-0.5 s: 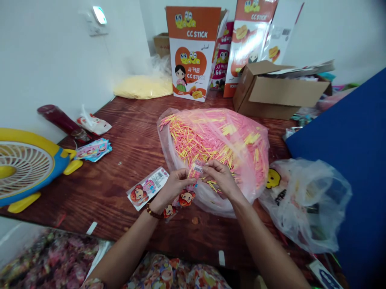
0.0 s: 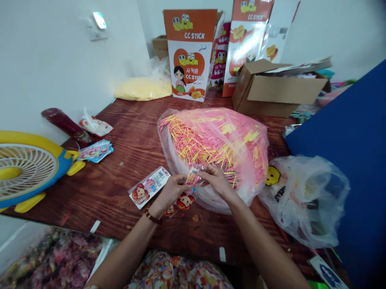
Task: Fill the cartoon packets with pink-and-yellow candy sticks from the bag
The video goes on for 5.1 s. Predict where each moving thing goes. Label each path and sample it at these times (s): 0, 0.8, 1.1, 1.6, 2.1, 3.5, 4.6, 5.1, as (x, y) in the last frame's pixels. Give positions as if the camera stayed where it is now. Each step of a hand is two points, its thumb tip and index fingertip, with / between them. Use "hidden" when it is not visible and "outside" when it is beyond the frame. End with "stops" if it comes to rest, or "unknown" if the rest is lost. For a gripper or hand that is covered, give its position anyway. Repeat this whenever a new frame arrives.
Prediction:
cartoon candy packet: (189, 189) (176, 199) (174, 202) stops
cartoon candy packet: (150, 186) (150, 186) (150, 186) (150, 186) (151, 185) (146, 182) (195, 181) (196, 182)
left hand: (197, 187)/(195, 183) (173, 201)/(172, 188) (167, 195)/(167, 184) (158, 175)/(155, 170) (157, 173)/(154, 172) (152, 168)/(150, 167) (202, 170)/(198, 173) (206, 171)/(199, 178)
right hand: (197, 173)/(199, 175) (189, 183)/(189, 185) (221, 164)/(219, 166) (221, 156)/(218, 156) (222, 156)/(214, 154) unknown

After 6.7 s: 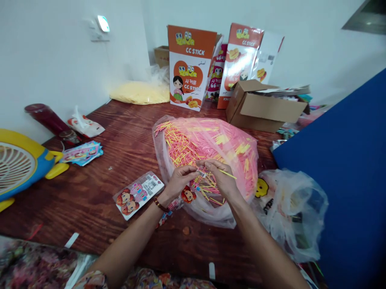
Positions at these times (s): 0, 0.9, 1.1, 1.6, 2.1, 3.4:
cartoon candy packet: (192, 187) (186, 186) (185, 186) (180, 196) (166, 211) (162, 212)
bunch of pink-and-yellow candy sticks: (208, 168) (193, 173) (193, 174) (187, 185) (170, 204) (169, 205)
left hand: (200, 174)/(199, 174) (194, 180)/(191, 179) (194, 180)/(187, 184) (189, 189)/(187, 189) (162, 209)/(164, 196) (147, 191)/(146, 181)
right hand: (205, 162)/(200, 164) (200, 170)/(198, 174) (199, 172)/(197, 175) (193, 178)/(193, 184) (178, 198)/(178, 205) (210, 168)/(208, 167)

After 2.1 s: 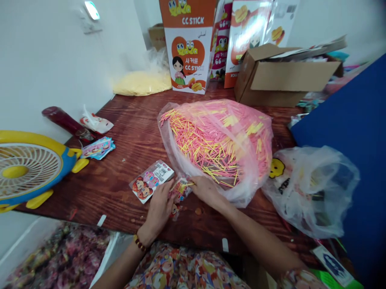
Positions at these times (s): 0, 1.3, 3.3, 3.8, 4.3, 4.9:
cartoon candy packet: (150, 179) (150, 179) (147, 177) (145, 177) (145, 178) (143, 173)
left hand: (173, 193)/(174, 182) (158, 178)/(156, 169) (152, 168)/(149, 167) (151, 167)/(147, 170) (151, 166)/(147, 169) (150, 164)/(147, 165)
right hand: (188, 183)/(188, 189) (219, 152)/(216, 152) (220, 162)/(219, 163) (220, 152)/(219, 151) (215, 156)/(218, 157) unknown

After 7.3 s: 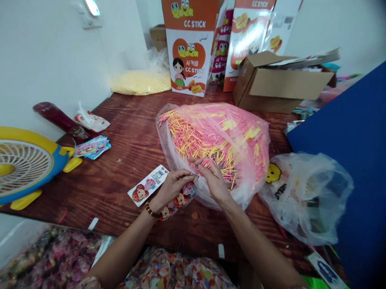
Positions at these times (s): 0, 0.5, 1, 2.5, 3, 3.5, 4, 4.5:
cartoon candy packet: (185, 191) (191, 182) (193, 178) (183, 188) (183, 190) (183, 192) (175, 194) (176, 194)
bunch of pink-and-yellow candy sticks: (197, 168) (198, 168) (196, 170) (186, 180) (186, 182) (186, 183) (178, 189) (179, 190)
left hand: (194, 177)/(194, 181) (195, 171)/(196, 171) (197, 177)/(196, 174) (189, 188)/(187, 185) (188, 190)/(187, 187) (189, 191)/(187, 189) (173, 192)/(174, 184) (170, 192)/(171, 180)
right hand: (200, 163)/(194, 161) (204, 170)/(200, 163) (205, 165)/(203, 168) (214, 182)/(214, 185) (216, 179)/(210, 171) (215, 174)/(214, 171) (217, 169)/(216, 171) (215, 173)/(215, 170)

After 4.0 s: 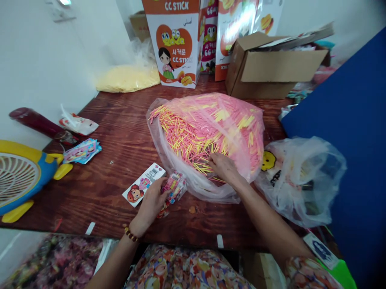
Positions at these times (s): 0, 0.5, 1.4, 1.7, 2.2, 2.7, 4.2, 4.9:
cartoon candy packet: (171, 191) (172, 190) (147, 214) stops
cartoon candy packet: (144, 184) (144, 184) (144, 184) (144, 184) (144, 184) (145, 185) (170, 188) (175, 183)
left hand: (169, 189)/(169, 181) (166, 189)/(165, 178) (154, 181)/(154, 175) (148, 174)/(144, 169) (151, 173)/(148, 169) (152, 172)/(148, 172) (180, 172)/(178, 180) (180, 171)/(181, 177)
right hand: (212, 162)/(211, 164) (211, 166)/(210, 164) (204, 152)/(202, 152) (209, 149)/(207, 148) (211, 152)/(211, 149) (209, 155)/(209, 155) (189, 159)/(189, 162) (191, 155)/(185, 157)

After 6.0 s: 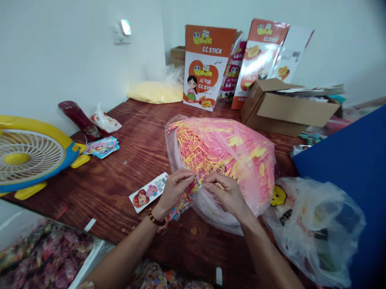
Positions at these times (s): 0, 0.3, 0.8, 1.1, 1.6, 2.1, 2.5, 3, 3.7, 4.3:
cartoon candy packet: (190, 193) (193, 189) (192, 190) (192, 192) (193, 191) (186, 194) (189, 197) (189, 205) (189, 210) (181, 204)
bunch of pink-and-yellow candy sticks: (200, 180) (196, 183) (197, 182) (196, 185) (197, 184) (190, 187) (193, 191) (193, 199) (193, 205) (187, 199)
left hand: (196, 179)/(199, 180) (194, 177)/(196, 177) (200, 187)/(196, 189) (200, 188)/(196, 190) (198, 188)/(197, 190) (197, 190)/(192, 188) (197, 192)/(194, 192) (198, 197)/(195, 199) (198, 197)/(194, 204) (189, 210)/(188, 205)
right hand: (207, 178)/(207, 182) (208, 174)/(209, 178) (207, 175)/(207, 173) (207, 172)/(206, 178) (208, 177)/(207, 181) (221, 160)/(222, 164) (198, 180)/(206, 187) (195, 183)/(202, 189) (198, 187)/(201, 191) (197, 192)/(201, 197)

